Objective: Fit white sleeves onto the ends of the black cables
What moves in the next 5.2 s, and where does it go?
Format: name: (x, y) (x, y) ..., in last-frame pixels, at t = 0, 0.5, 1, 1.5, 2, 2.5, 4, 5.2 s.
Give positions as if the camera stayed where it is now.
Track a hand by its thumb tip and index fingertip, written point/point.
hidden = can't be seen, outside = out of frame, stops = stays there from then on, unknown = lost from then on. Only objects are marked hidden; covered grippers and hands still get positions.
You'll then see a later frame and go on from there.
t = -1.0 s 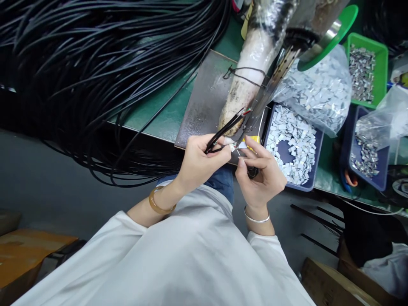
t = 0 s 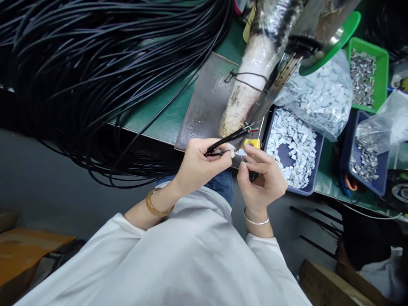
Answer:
bunch of black cables: (220, 144) (219, 146) (220, 148) (220, 147) (220, 153) (220, 148) (217, 186) (226, 151)
small white sleeve: (241, 152) (234, 159) (239, 158) (241, 153) (242, 159) (241, 151) (234, 187) hidden
left hand: (231, 154)/(233, 160) (233, 161)/(229, 163) (232, 159)/(230, 166) (232, 155)/(229, 162) (234, 161)/(232, 166) (233, 155)/(232, 159) (215, 183)/(227, 175) (237, 169)/(230, 173)
right hand: (238, 164)/(241, 164) (241, 163)/(242, 164) (242, 163)/(244, 163) (236, 162)/(238, 163) (248, 166)/(249, 167) (238, 159)/(241, 161) unknown

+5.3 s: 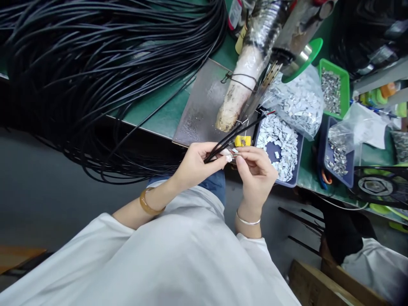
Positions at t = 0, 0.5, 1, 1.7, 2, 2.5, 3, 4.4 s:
bunch of black cables: (221, 146) (220, 146) (214, 142) (215, 136) (214, 134) (215, 138) (217, 142) (215, 145)
small white sleeve: (234, 151) (233, 151) (232, 154) (234, 145) (237, 141) (235, 143) (232, 147) (233, 146)
left hand: (232, 160)/(229, 161) (233, 159)/(229, 161) (228, 154)/(227, 157) (225, 147)/(225, 151) (226, 143)/(224, 150) (225, 145)/(225, 153) (225, 149)/(222, 158) (221, 148)/(227, 151)

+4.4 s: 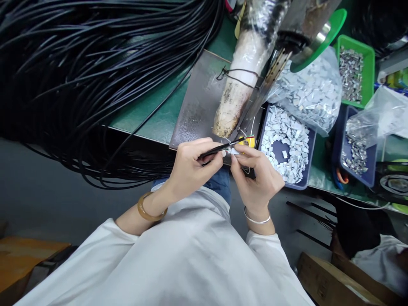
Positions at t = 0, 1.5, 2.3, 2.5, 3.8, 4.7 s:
bunch of black cables: (214, 151) (207, 192) (176, 155) (207, 151) (212, 154) (213, 174)
yellow plastic clip tool: (247, 144) (246, 146) (237, 156) (244, 144) stops
small white sleeve: (234, 151) (224, 206) (215, 182) (234, 159) (235, 149) (231, 183)
left hand: (221, 154)/(228, 157) (217, 199)/(220, 199) (203, 175)/(203, 172) (222, 163)/(219, 166) (220, 156)/(229, 152) (215, 171)/(224, 174)
right hand: (232, 158)/(234, 163) (244, 153)/(254, 161) (234, 159)/(245, 169) (263, 161)/(263, 159) (235, 158)/(236, 162) unknown

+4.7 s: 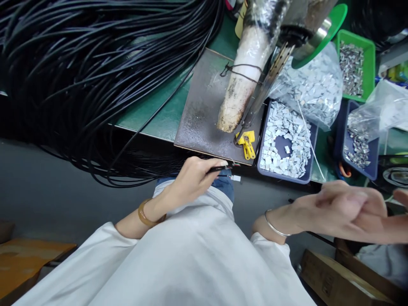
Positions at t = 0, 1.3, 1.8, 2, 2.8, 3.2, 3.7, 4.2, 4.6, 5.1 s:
bunch of black cables: (218, 169) (224, 154) (222, 155) (222, 155) (215, 143) (213, 142) stops
small white sleeve: hidden (242, 151) (245, 150) (241, 152) (239, 146) (236, 144) (242, 140) (241, 142) (240, 145) (242, 140)
left hand: (220, 166)/(228, 169) (242, 161)/(233, 170) (241, 165)/(239, 165) (239, 160)/(238, 161) (234, 149)/(232, 153) (231, 146)/(228, 154) (232, 143)/(233, 148) (232, 147)/(231, 150) (232, 148)/(234, 151) (233, 145)/(233, 149)

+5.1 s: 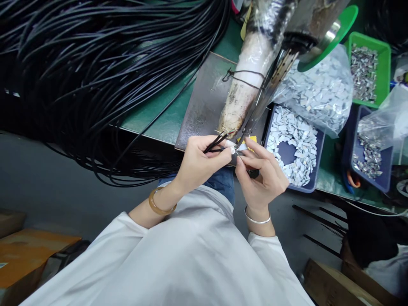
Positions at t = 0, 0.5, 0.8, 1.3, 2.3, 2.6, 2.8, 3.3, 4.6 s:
bunch of black cables: (214, 144) (214, 144) (214, 142) (214, 150) (219, 161) (205, 166) (185, 137) (209, 154) (218, 163)
small white sleeve: (242, 146) (241, 148) (242, 147) (240, 153) (241, 159) hidden hidden hidden hidden
left hand: (234, 151)/(234, 155) (233, 151)/(231, 156) (232, 152)/(231, 157) (234, 155)/(232, 162) (231, 163)/(231, 171) (217, 161)/(218, 175) (210, 139)/(209, 134) (225, 160)/(224, 155) (242, 165)/(237, 165)

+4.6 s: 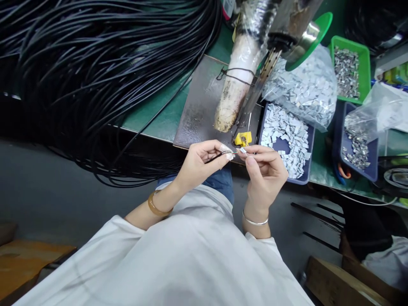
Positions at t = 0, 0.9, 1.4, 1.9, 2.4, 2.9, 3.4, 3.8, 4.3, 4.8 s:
bunch of black cables: (215, 156) (214, 158) (210, 152) (212, 148) stops
small white sleeve: (242, 150) (237, 149) (237, 148) (237, 144) stops
left hand: (237, 157)/(233, 158) (235, 159)/(233, 159) (230, 153)/(233, 154) (229, 146)/(230, 149) (227, 144)/(228, 149) (229, 146)/(231, 149) (229, 149)/(226, 154) stops
right hand: (247, 157)/(248, 159) (241, 157)/(241, 159) (244, 158)/(244, 156) (235, 156)/(237, 157) (235, 156)/(237, 156) (235, 152)/(235, 150) (234, 156)/(235, 159) (235, 152)/(234, 151) (234, 154)/(235, 156) (235, 155)/(235, 157)

